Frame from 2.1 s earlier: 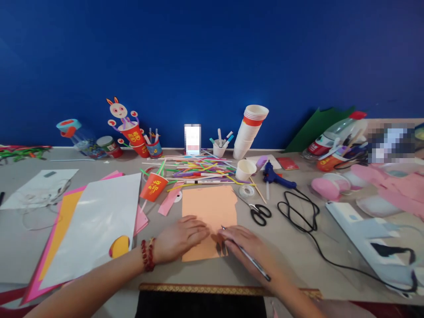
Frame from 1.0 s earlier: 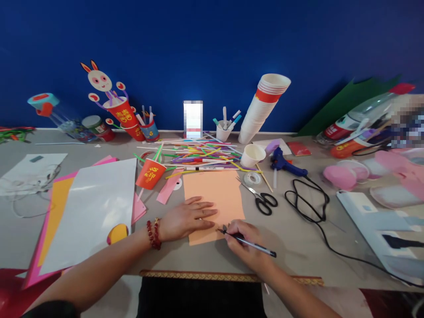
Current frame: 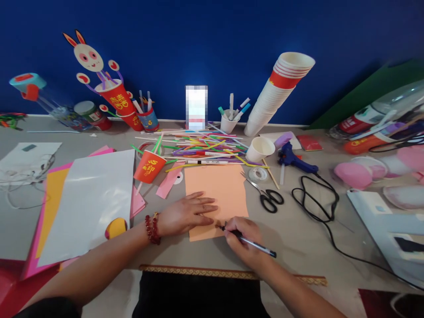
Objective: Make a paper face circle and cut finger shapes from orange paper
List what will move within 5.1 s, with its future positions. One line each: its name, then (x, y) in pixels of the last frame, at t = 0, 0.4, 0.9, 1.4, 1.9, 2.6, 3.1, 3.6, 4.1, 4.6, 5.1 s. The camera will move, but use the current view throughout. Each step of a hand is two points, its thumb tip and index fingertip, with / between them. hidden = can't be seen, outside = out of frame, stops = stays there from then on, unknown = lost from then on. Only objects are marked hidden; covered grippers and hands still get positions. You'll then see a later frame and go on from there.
right hand: (229, 230)/(229, 238) (229, 229)/(230, 238) (230, 229)/(230, 237) (230, 228)/(229, 236) (229, 229)/(229, 236) (229, 232)/(230, 240) (230, 234)/(233, 243) (232, 233)/(237, 244) (231, 228)/(230, 236) stops

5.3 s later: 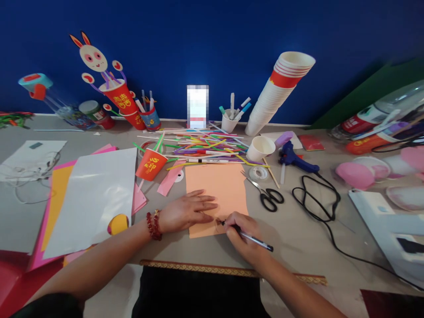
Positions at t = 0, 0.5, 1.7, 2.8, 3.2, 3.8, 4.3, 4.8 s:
black ballpoint pen: (246, 235) (245, 235) (248, 240) (256, 234) (253, 235) stops
right hand: (230, 225)/(229, 233) (229, 225)/(229, 233) (230, 229)/(234, 238) (236, 225)/(238, 234) (235, 225)/(234, 233) (234, 225)/(234, 233) (233, 227)/(235, 235) (235, 230)/(236, 239)

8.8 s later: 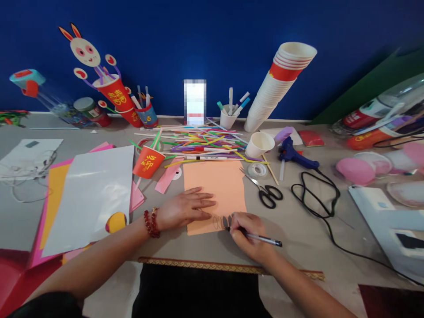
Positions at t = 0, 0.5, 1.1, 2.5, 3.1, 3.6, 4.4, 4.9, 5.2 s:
left hand: (201, 214)/(210, 220) (201, 215)/(209, 219) (201, 215)/(210, 219) (201, 214)/(210, 219) (201, 215)/(210, 220) (201, 214)/(209, 219) (201, 215)/(210, 220) (201, 215)/(215, 215) (203, 213)/(213, 193)
right hand: (234, 228)/(238, 237) (234, 229)/(237, 237) (232, 226)/(233, 234) (234, 225)/(236, 234) (232, 221)/(232, 229) (233, 222)/(233, 229) (235, 223)/(237, 232) (235, 221)/(236, 224) (235, 222)/(236, 224)

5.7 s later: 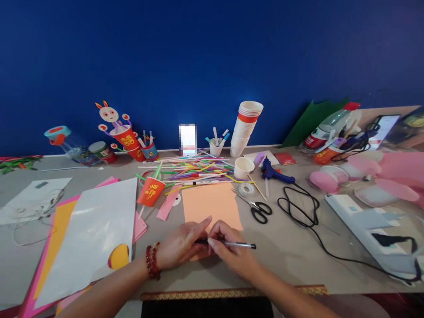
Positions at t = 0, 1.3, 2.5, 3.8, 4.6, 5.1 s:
black ballpoint pen: (227, 244) (274, 203) (204, 205) (194, 176) stops
white marker with red end: hidden hidden (192, 181) (243, 234) (240, 232) (237, 236)
red marker cap: hidden hidden (173, 189) (212, 244) (195, 205) hidden
left hand: (206, 247)/(212, 219) (197, 173)/(198, 173) (178, 190)/(178, 187) (217, 249)/(211, 259) (198, 207)/(196, 207) (210, 234)/(215, 214)
right hand: (210, 240)/(212, 244) (266, 202)/(258, 197) (213, 203)/(212, 204) (222, 233)/(221, 247) (224, 233)/(225, 233) (222, 236)/(228, 240)

